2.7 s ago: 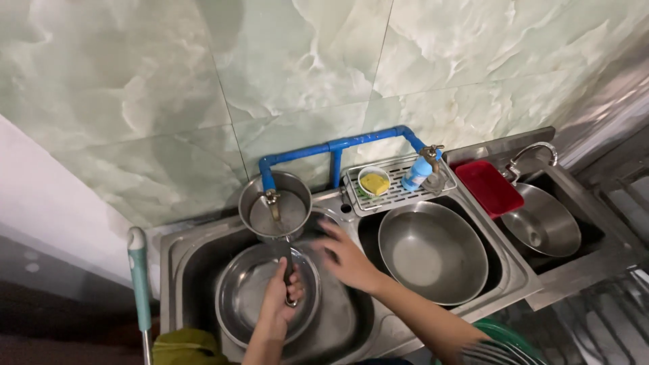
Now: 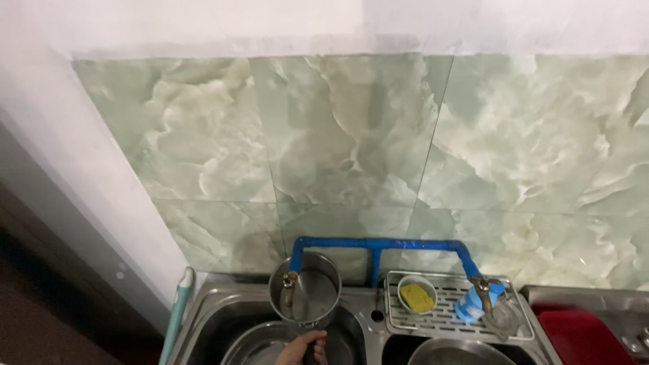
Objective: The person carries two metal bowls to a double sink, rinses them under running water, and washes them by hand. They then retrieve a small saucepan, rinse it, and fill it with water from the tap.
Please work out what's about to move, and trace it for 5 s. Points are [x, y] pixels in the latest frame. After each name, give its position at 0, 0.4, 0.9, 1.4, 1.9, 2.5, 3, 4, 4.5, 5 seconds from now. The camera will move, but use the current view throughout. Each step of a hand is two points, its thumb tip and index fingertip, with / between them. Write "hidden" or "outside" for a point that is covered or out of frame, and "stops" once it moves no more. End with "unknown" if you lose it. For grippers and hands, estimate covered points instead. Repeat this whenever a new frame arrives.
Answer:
small steel saucepan with dark handle: [305, 289] [306, 291] [301, 318] [297, 342] [294, 355] [281, 349] [284, 350] [285, 342] [292, 348] [274, 348]
left hand: [324, 330]/[318, 339] [322, 334]/[316, 341] outside outside outside outside outside outside outside outside

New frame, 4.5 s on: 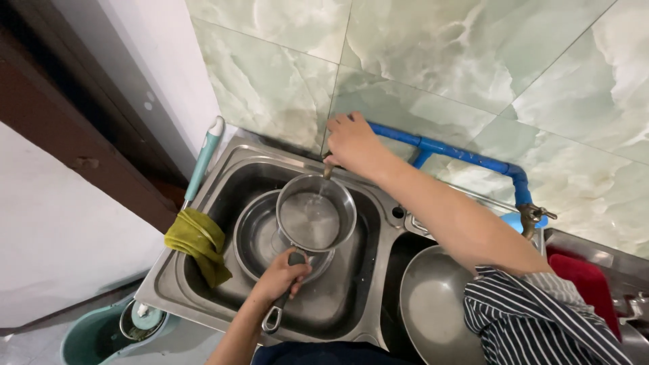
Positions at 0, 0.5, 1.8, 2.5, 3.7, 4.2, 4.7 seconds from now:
small steel saucepan with dark handle: [315, 214] [299, 209] hidden hidden hidden hidden hidden
left hand: [308, 268]/[304, 264] [298, 263]/[294, 259] outside unknown
right hand: [329, 167]/[339, 148] [324, 159]/[337, 147] outside unknown

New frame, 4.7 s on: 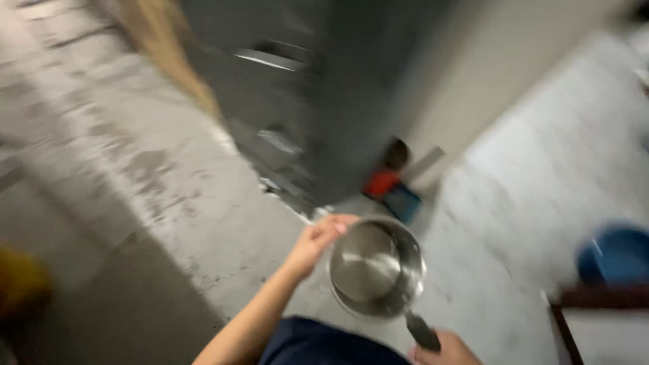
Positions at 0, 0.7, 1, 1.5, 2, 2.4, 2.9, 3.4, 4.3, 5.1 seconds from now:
small steel saucepan with dark handle: [375, 267] [540, 236] [585, 214] outside outside outside outside outside hidden hidden
left hand: [342, 229]/[354, 225] [527, 193]/[534, 200] [570, 184]/[577, 185] outside outside outside outside outside unknown
right hand: [416, 349]/[426, 355] [554, 317]/[547, 313] [600, 276]/[589, 273] outside outside [627, 321]/[622, 330] outside outside outside unknown

